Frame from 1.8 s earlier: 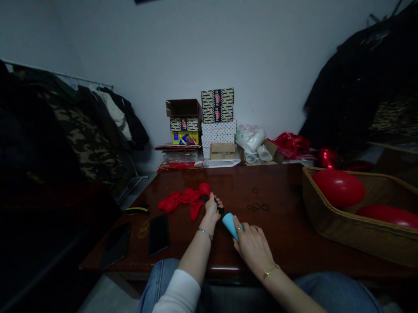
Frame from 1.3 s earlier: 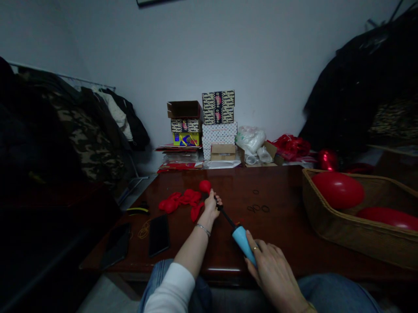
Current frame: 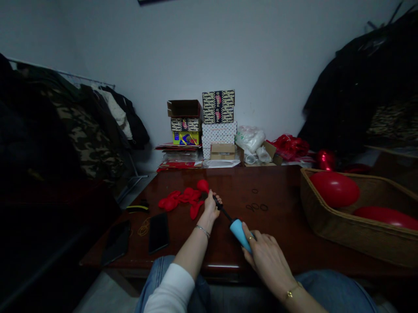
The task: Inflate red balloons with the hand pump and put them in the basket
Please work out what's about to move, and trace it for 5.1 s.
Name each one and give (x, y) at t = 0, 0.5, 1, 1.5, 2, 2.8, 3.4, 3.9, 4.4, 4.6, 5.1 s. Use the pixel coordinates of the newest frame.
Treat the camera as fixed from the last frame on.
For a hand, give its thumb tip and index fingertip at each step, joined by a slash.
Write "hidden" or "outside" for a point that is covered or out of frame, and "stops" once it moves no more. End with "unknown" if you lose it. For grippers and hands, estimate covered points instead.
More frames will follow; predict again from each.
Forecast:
light blue hand pump: (236, 229) (228, 218) (237, 232) (226, 216) (238, 236) (229, 220) (240, 236) (229, 220) (242, 239) (241, 236) (231, 221)
red balloon: (203, 185) (206, 188) (202, 188) (207, 189) (204, 189) (210, 192) (204, 188) (210, 190) (206, 189) (207, 188) (211, 191)
left hand: (212, 189)/(215, 195) (213, 192)/(216, 197) (210, 191)/(212, 196) (215, 192)/(218, 198) (211, 191)/(214, 197) (218, 194)/(220, 199) (214, 193)/(216, 197) (220, 195)/(221, 200) (215, 193)/(216, 198) (216, 192)/(218, 198) (218, 195)/(220, 200)
right hand: (248, 246)/(243, 227) (237, 233)/(234, 215) (249, 250)/(244, 229) (234, 230)/(232, 212) (250, 257)/(244, 235) (237, 235)/(236, 218) (253, 257)/(247, 236) (238, 234)/(236, 217) (256, 262)/(249, 240) (253, 256)/(247, 235) (239, 236)/(237, 219)

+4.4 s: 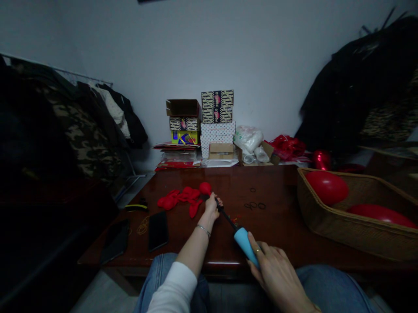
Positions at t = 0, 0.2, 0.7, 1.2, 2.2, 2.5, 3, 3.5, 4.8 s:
light blue hand pump: (241, 237) (239, 233) (230, 219) (243, 236) (242, 236) (240, 232) (228, 218) (244, 238) (240, 232)
right hand: (254, 258)/(248, 237) (251, 252)/(246, 232) (238, 233)/(236, 217) (257, 257)/(249, 234) (255, 257)/(249, 234) (252, 252)/(246, 232) (236, 232)/(234, 216) (258, 261)/(252, 237) (253, 251)/(247, 231)

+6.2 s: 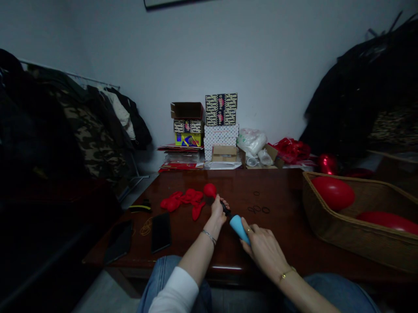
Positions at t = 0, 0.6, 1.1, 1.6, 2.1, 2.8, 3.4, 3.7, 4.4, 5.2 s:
light blue hand pump: (236, 223) (249, 240) (239, 229) (239, 231) (248, 242) (239, 232) (243, 235) (233, 221) (249, 241) (244, 237)
right hand: (247, 238)/(243, 221) (262, 264)/(257, 237) (250, 246)/(246, 227) (251, 250)/(246, 230) (261, 264)/(255, 240) (250, 251)/(246, 231) (255, 253)/(250, 232) (241, 236)/(239, 218) (262, 267)/(257, 242) (256, 261)/(252, 236)

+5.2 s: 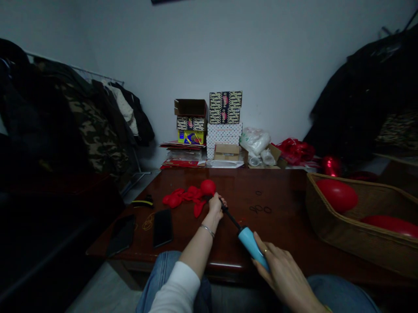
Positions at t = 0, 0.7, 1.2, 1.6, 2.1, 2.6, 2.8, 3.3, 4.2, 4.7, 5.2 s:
light blue hand pump: (246, 236) (238, 222) (241, 225) (253, 237) (238, 219) (253, 238) (253, 236) (237, 220) (248, 231) (243, 231) (248, 235)
red balloon: (208, 188) (215, 189) (213, 186) (211, 184) (216, 184) (209, 185) (211, 186) (214, 186) (219, 189) (214, 186) (212, 185)
left hand: (218, 193)/(219, 197) (224, 195)/(226, 200) (222, 192)/(224, 197) (215, 188)/(222, 194) (223, 191)/(226, 197) (216, 190)/(219, 194) (219, 190)/(222, 195) (223, 194)/(226, 198) (227, 196)/(230, 201) (222, 193)/(224, 198) (220, 194)/(223, 197)
right hand: (257, 259)/(254, 235) (247, 235)/(244, 219) (250, 243)/(248, 224) (265, 259)/(262, 235) (245, 231)/(245, 214) (267, 265)/(263, 237) (266, 258)/(261, 234) (246, 233)/(244, 217) (258, 248)/(254, 228) (254, 250)/(251, 228) (260, 255)/(255, 233)

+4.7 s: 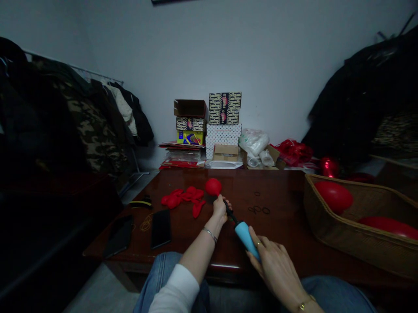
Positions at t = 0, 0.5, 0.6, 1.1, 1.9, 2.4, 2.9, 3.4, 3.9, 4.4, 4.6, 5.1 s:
light blue hand pump: (242, 231) (247, 236) (243, 229) (242, 232) (236, 222) (251, 244) (242, 228) (244, 233) (253, 241) (243, 227) (250, 240) (248, 235)
right hand: (253, 250)/(249, 229) (258, 255)/(253, 234) (253, 245)/(249, 227) (254, 252)/(250, 230) (245, 235)/(243, 218) (263, 270)/(260, 242) (253, 244)/(249, 225) (256, 254)/(253, 231) (264, 263)/(261, 238) (250, 243)/(249, 224) (263, 264)/(259, 238) (258, 253)/(254, 232)

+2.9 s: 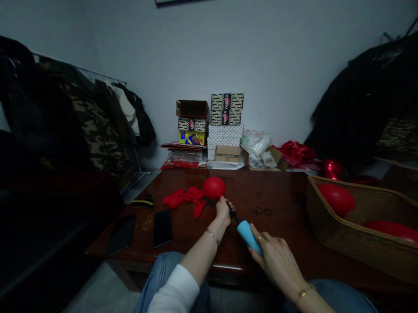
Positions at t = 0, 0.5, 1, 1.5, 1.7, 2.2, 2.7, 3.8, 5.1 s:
light blue hand pump: (244, 230) (246, 234) (255, 243) (244, 228) (252, 241) (249, 237) (244, 231) (243, 228) (249, 237)
right hand: (255, 246)/(251, 226) (258, 255)/(255, 232) (266, 265)/(263, 240) (252, 245)/(251, 225) (265, 265)/(261, 239) (260, 254)/(256, 234) (254, 250)/(251, 229) (252, 247)/(251, 226) (262, 260)/(259, 236)

